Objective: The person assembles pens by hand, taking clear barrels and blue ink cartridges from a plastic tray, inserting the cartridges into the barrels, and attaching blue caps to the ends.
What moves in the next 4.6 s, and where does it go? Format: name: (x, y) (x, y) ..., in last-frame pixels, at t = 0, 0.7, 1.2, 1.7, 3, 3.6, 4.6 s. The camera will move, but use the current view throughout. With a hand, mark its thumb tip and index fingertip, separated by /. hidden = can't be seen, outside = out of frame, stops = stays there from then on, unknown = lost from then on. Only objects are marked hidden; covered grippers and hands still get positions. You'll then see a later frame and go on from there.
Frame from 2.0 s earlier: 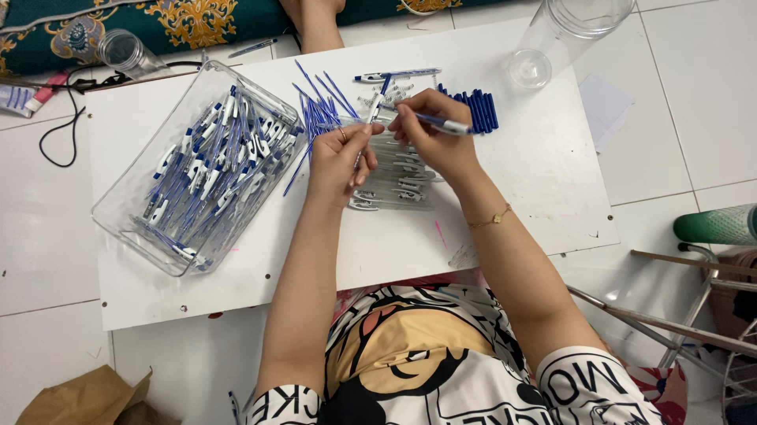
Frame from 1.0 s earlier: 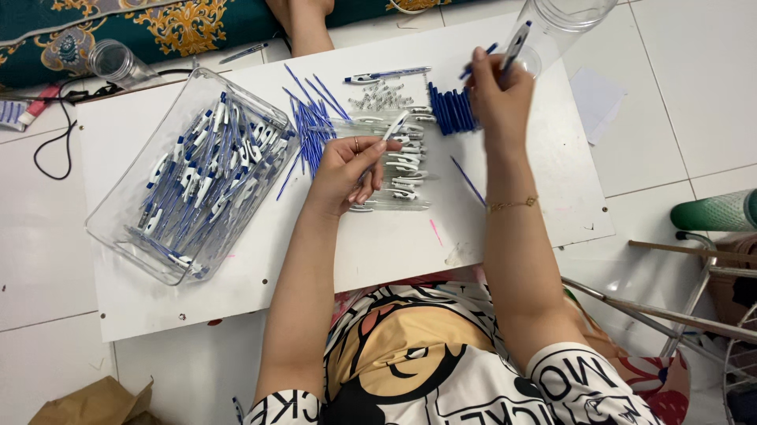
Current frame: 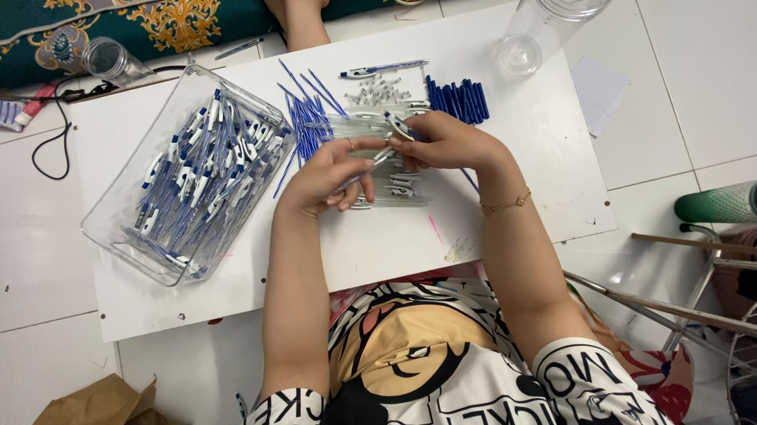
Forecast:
blue and white pen: (410, 136) (427, 116) (483, 72) (468, 71) (424, 95) (414, 95) (409, 104)
clear pen barrel with white clip: (362, 174) (349, 165) (352, 141) (351, 120) (353, 113) hidden hidden
blue ink cartridge: (356, 177) (366, 153) (428, 84) (427, 91) (379, 124) hidden hidden
left hand: (373, 166)/(387, 147) (355, 158)/(373, 124) (357, 135)/(372, 119) (357, 107)/(360, 101) (373, 136)/(364, 112) (300, 171)/(296, 172) (313, 143)/(309, 122)
right hand: (390, 140)/(406, 165) (399, 121)/(396, 137) (456, 60)/(455, 80) (450, 68)/(462, 94) (398, 95)/(406, 111) (403, 88)/(403, 107) (396, 103)/(400, 111)

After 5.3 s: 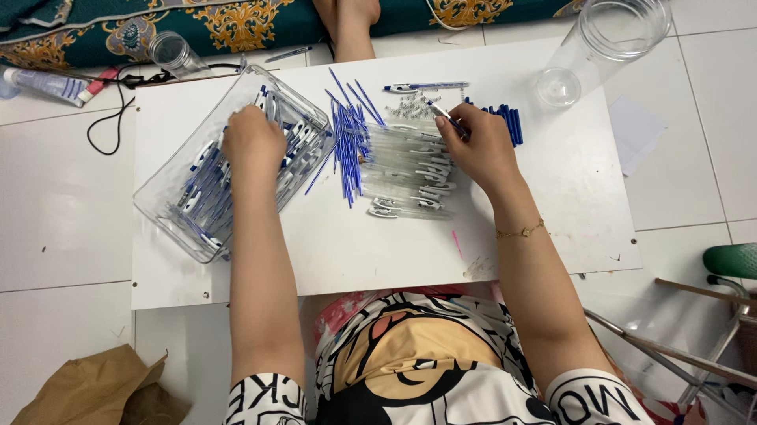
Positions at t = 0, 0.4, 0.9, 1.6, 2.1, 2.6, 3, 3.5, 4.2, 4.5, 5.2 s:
blue and white pen: (452, 123) (468, 117) (450, 123) (497, 114) (462, 137) (453, 138) (487, 132) (466, 115) (468, 115) (466, 120) (464, 127)
clear pen barrel with white clip: (263, 118) (338, 67) (399, 126) (394, 131) (392, 137) (395, 138) (402, 137) (415, 167) (398, 141) (398, 144) (402, 138)
blue pen plunger cap: hidden hidden hidden (399, 92) (394, 91) (397, 92) (417, 92) (419, 97) (421, 103) (423, 102) (417, 95)
blue ink cartridge: hidden hidden (390, 125) hidden hidden hidden hidden hidden (396, 145) (397, 147) hidden
left hand: (273, 126)/(266, 130) (357, 90)/(353, 86) (396, 122)/(349, 91) (390, 124)/(405, 132) (388, 121)/(404, 118) (392, 121)/(407, 113) (402, 127)/(422, 118) (423, 150)/(443, 155) (397, 133)/(415, 134) (398, 134)/(409, 135) (400, 130)/(413, 125)
right hand: (443, 120)/(446, 126) (450, 99)/(429, 104) (432, 123)/(424, 126) (539, 92)/(459, 91) (425, 123)/(426, 126) (419, 127)/(419, 127) (464, 104)/(452, 129) (447, 118)/(453, 147) (450, 105)/(437, 116) (444, 111)/(438, 110) (442, 113)/(433, 112)

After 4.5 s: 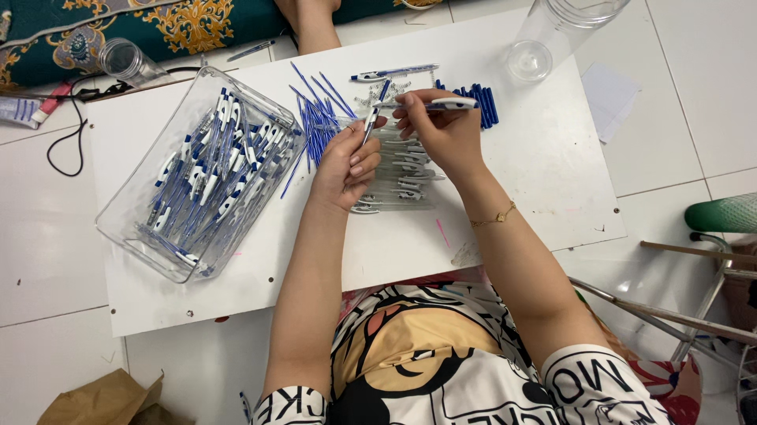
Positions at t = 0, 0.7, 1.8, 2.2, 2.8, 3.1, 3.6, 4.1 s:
blue and white pen: (428, 105) (426, 112) (444, 93) (458, 97) (424, 112) (419, 122) (409, 151) (435, 94)
clear pen barrel with white clip: (364, 136) (366, 129) (386, 141) (365, 140) (363, 139) (362, 131) (362, 133) (379, 145)
blue pen plunger cap: (384, 90) (376, 83) (416, 93) (377, 92) (376, 94) (367, 84) (373, 80) (406, 99)
blue ink cartridge: (363, 139) hidden (380, 152) (365, 145) (362, 145) (361, 140) (360, 143) (376, 150)
left hand: (363, 126)/(374, 125) (363, 121)/(377, 115) (384, 133)/(405, 137) (365, 130)/(373, 137) (362, 128)/(375, 132) (354, 120)/(368, 127) (355, 116)/(374, 125) (382, 136)/(390, 144)
right hand: (404, 98)/(399, 97) (401, 101)/(392, 100) (409, 88)/(405, 103) (455, 64)/(410, 108) (394, 104)/(388, 109) (386, 108)/(383, 107) (377, 122)/(377, 122) (420, 82)/(388, 108)

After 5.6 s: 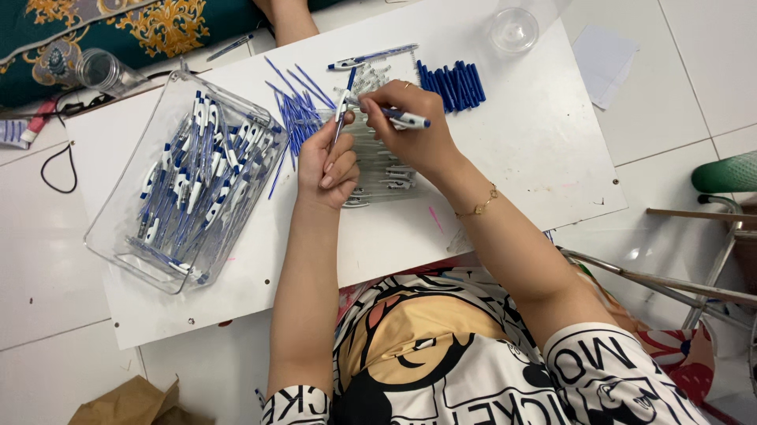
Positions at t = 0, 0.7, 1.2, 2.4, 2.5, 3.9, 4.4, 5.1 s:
blue and white pen: (389, 113) (406, 105) (424, 80) (473, 74) (472, 73) (463, 59) (449, 64) (454, 62)
clear pen barrel with white clip: (336, 131) (338, 126) (358, 133) (348, 126) (346, 127) (340, 124) (374, 106) (371, 73)
blue pen plunger cap: (351, 79) (348, 72) (385, 82) hidden hidden hidden hidden hidden
blue ink cartridge: (335, 137) (337, 136) (354, 142) (349, 123) (348, 123) (412, 77) (408, 71) (405, 72)
left hand: (335, 117)/(348, 118) (335, 116)/(350, 120) (358, 125)/(370, 131) (344, 116)/(359, 125) (344, 116)/(358, 125) (344, 103)/(358, 113) (375, 91)/(386, 106) (394, 82)/(392, 81)
right hand: (366, 103)/(361, 105) (377, 87)/(372, 103) (385, 82)/(380, 97) (455, 84)/(475, 94) (453, 82)/(477, 93) (447, 49)/(448, 80) (430, 53)/(439, 88) (438, 49)/(441, 80)

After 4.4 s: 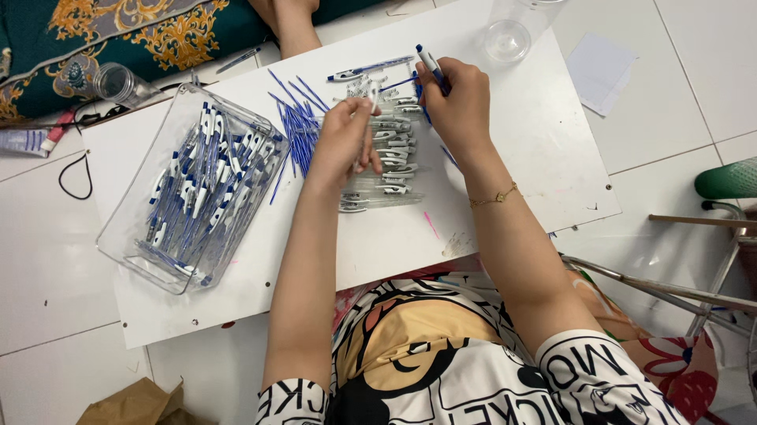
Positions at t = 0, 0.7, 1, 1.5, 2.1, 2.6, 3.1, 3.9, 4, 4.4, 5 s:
blue and white pen: (439, 76) (443, 73) (466, 63) (468, 60) (359, 153) (326, 195) (397, 101) (415, 86) (422, 83) (424, 81) (428, 78)
clear pen barrel with white clip: (368, 116) (366, 84) (365, 81) (347, 72) (268, 186) (268, 204) (283, 200) (337, 118) (356, 115) hidden hidden
blue ink cartridge: (400, 83) (397, 83) (413, 71) (417, 66) (325, 152) hidden hidden hidden hidden hidden hidden
left hand: (368, 101)/(380, 115) (388, 93)/(386, 92) (375, 92)/(373, 92) (361, 75)/(353, 82) (254, 194)/(271, 187) (255, 208)/(272, 203) (288, 197)/(291, 194) (363, 151)/(355, 126) (364, 133)/(357, 112) (384, 134)/(375, 107) (382, 141)/(376, 120)
right hand: (420, 65)/(430, 98) (427, 61)/(431, 90) (449, 47)/(441, 70) (453, 44)/(450, 75) (344, 144)/(342, 143) (323, 187)/(311, 182) (383, 93)/(375, 84) (409, 80)/(402, 75) (413, 76)/(406, 72) (413, 72)/(410, 72) (419, 74)/(421, 84)

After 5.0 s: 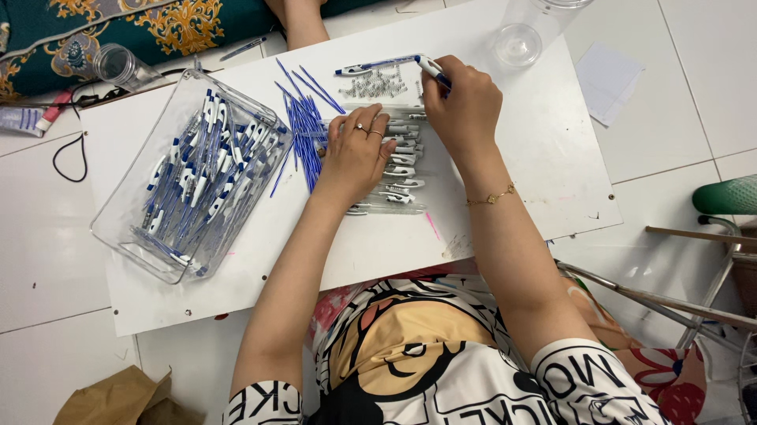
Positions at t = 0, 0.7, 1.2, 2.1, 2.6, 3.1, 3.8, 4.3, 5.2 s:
blue and white pen: (442, 78) (455, 73) (450, 78) (447, 80) (442, 81) (435, 82) (415, 93) (396, 114) (416, 126)
blue and white pen: hidden hidden hidden hidden (173, 168) (141, 135) (372, 125) (336, 101) (345, 108)
left hand: (392, 139)/(387, 118) (319, 74)/(272, 66) (320, 99)/(299, 64) (254, 106)/(251, 87) (203, 184)/(191, 177) (144, 177)/(151, 164) (364, 132)/(374, 132) (336, 104)/(350, 107) (346, 115)/(357, 112)
right hand: (434, 74)/(435, 83) (447, 70)/(447, 84) (440, 77)/(443, 77) (440, 80)/(440, 82) (433, 83)/(435, 89) (412, 68)/(428, 101) (406, 76)/(370, 90) (371, 101)/(362, 100) (416, 104)/(375, 111)

